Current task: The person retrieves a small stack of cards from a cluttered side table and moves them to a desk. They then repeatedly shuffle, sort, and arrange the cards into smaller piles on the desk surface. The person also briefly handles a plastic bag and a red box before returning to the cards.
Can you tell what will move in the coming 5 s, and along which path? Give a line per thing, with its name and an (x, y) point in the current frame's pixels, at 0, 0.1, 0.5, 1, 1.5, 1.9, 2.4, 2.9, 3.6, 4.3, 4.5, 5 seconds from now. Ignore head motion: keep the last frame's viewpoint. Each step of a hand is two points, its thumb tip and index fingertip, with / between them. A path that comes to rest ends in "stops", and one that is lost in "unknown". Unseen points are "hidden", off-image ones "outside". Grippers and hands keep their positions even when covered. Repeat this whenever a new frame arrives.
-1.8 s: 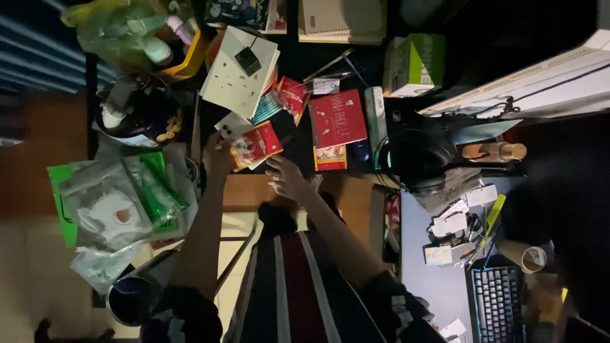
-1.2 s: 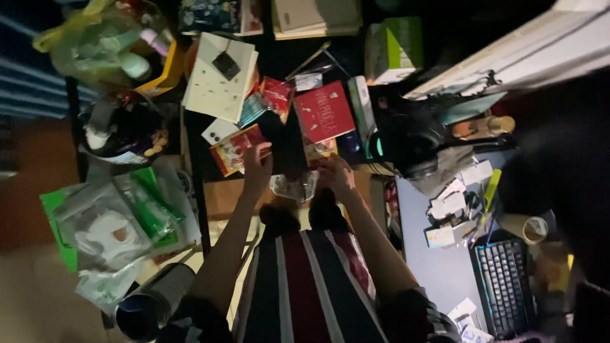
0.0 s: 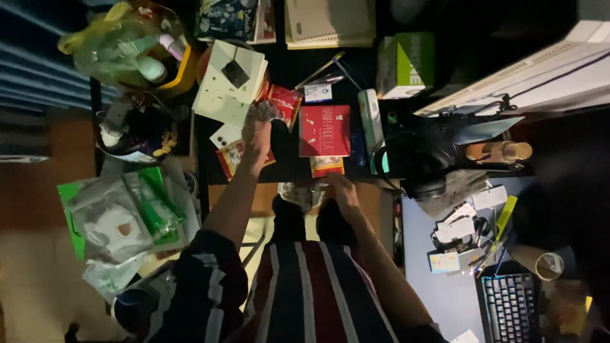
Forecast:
teal blister pack: (266, 111) (266, 110) (284, 116) (224, 92) (143, 59) (166, 59) (273, 131) (405, 308) (442, 317) (433, 312) (448, 314) (479, 332)
yellow plastic bag: (116, 46) (116, 46) (116, 46) (116, 46) (136, 45) (125, 42) (183, 93) (406, 254) (475, 283) (463, 265) (472, 270) (490, 289)
left hand: (264, 109)/(259, 117) (266, 109)/(262, 115) (274, 136)/(268, 117) (132, 110)/(116, 100) (118, 35)/(103, 20) (105, 29)/(100, 23) (148, 72)/(144, 65) (403, 244)/(410, 243) (473, 305)/(470, 306) (452, 285)/(463, 283) (472, 286)/(474, 285) (495, 277)/(492, 274)
right hand: (329, 176)/(327, 172) (321, 172)/(319, 165) (305, 126)/(307, 115) (251, 105)/(256, 93) (187, 91)/(184, 50) (190, 63)/(197, 48) (293, 145)/(295, 131) (438, 281)/(438, 270) (471, 303)/(474, 300) (455, 295)/(458, 292) (473, 298)/(472, 297) (508, 317)/(505, 313)

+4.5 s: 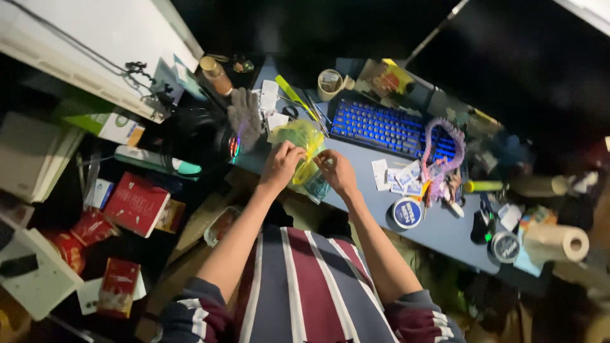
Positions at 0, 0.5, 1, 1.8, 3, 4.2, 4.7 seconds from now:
teal blister pack: (317, 187) (335, 171) (329, 180) (337, 179) (334, 158) (307, 149) (317, 140)
yellow plastic bag: (297, 148) (317, 143) (315, 141) (315, 142) (313, 141) (318, 139) (321, 139)
left hand: (303, 156)/(303, 154) (304, 135)/(301, 136) (304, 148)/(298, 151) (301, 160)/(297, 147) (310, 165)/(305, 139) (315, 107)/(321, 90) (320, 107)/(307, 99)
right hand: (314, 160)/(318, 158) (333, 142)/(335, 141) (322, 153)/(323, 152) (326, 154)/(332, 141) (338, 143)/(338, 142) (316, 145)/(313, 139) (332, 184)/(333, 182)

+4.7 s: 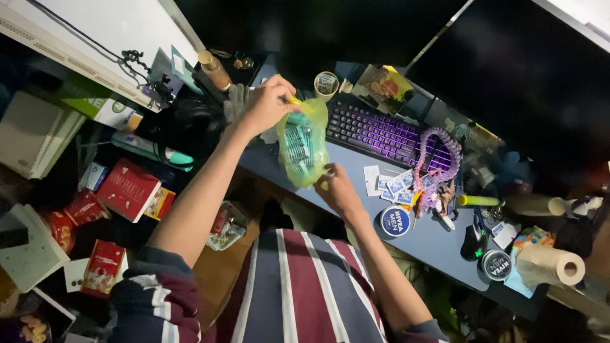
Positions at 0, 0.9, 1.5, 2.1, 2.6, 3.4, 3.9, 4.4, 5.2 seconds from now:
teal blister pack: (298, 143) (313, 168) hidden hidden hidden hidden hidden hidden hidden
yellow plastic bag: (303, 142) (310, 165) (305, 176) (302, 173) (298, 155) (287, 134) (259, 138) (200, 133) (39, 262)
left hand: (304, 110)/(292, 101) (308, 145)/(307, 135) (319, 152)/(309, 141) (305, 155)/(297, 149) (300, 138)/(286, 136) (257, 122)/(246, 127) (228, 123)/(227, 126) (124, 137)/(130, 144) (20, 294)/outside
right hand: (316, 188)/(318, 186) (333, 136)/(330, 133) (321, 155)/(316, 137) (310, 144)/(310, 130) (299, 158)/(311, 156) (315, 146)/(321, 163) (291, 129)/(282, 145) (242, 132)/(256, 112) (62, 229)/(82, 204)

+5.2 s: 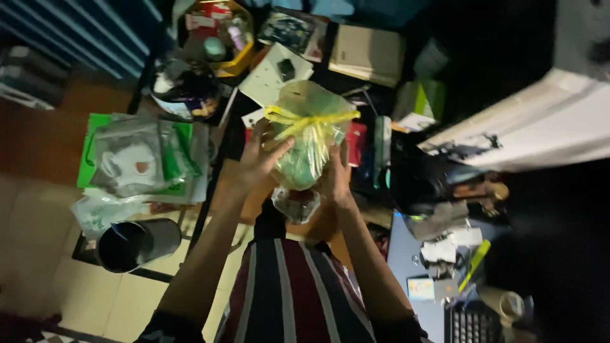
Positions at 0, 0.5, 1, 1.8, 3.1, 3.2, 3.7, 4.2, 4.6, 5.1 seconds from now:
yellow plastic bag: (308, 133) (218, 71) (218, 51) (205, 13) hidden hidden hidden hidden hidden hidden
left hand: (295, 142)/(274, 118) (178, 47)/(171, 38) (192, 61)/(188, 54) (211, 22)/outside (380, 279)/(389, 274) (383, 277)/(392, 272) (425, 256)/(427, 246) (425, 255)/(424, 242) (437, 285)/(438, 278) (405, 327)/(418, 331)
right hand: (339, 141)/(349, 136) (229, 71)/(245, 71) (207, 47)/(211, 47) (259, 98)/(256, 93) outside outside outside outside outside outside

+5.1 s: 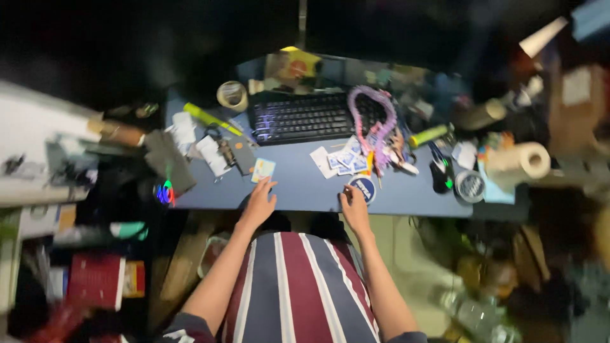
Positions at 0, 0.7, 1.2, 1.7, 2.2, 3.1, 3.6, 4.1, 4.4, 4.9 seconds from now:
left hand: (273, 196)/(275, 183) (236, 261)/(226, 255) (214, 295)/(203, 294) outside outside outside outside outside outside outside
right hand: (341, 194)/(344, 186) (282, 198)/(280, 183) (252, 217)/(245, 206) (239, 256)/(226, 251) outside outside outside outside outside outside

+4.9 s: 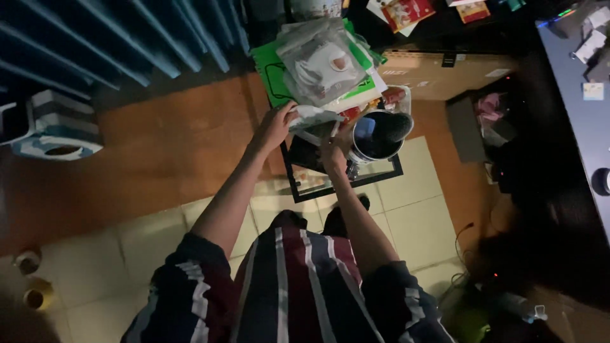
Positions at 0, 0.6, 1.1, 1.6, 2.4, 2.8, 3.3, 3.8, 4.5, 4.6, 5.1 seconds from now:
white pouch with green print: (313, 117) (309, 115) (316, 80) (324, 104) (333, 103) (333, 103) hidden hidden hidden hidden hidden
small open cardboard box: (319, 135) (322, 151) (329, 157) (387, 153) (514, 128) (598, 121) outside outside outside stops
left hand: (295, 109)/(297, 96) (286, 104)/(285, 91) (297, 78)/(288, 79) (306, 108)/(295, 88) (536, 116)/(505, 101) outside/(601, 97) outside (607, 111)/outside outside outside outside
right hand: (326, 130)/(324, 143) (335, 147)/(339, 154) (348, 172)/(347, 182) (414, 172)/(406, 183) (549, 149)/(531, 149) outside outside outside outside outside outside

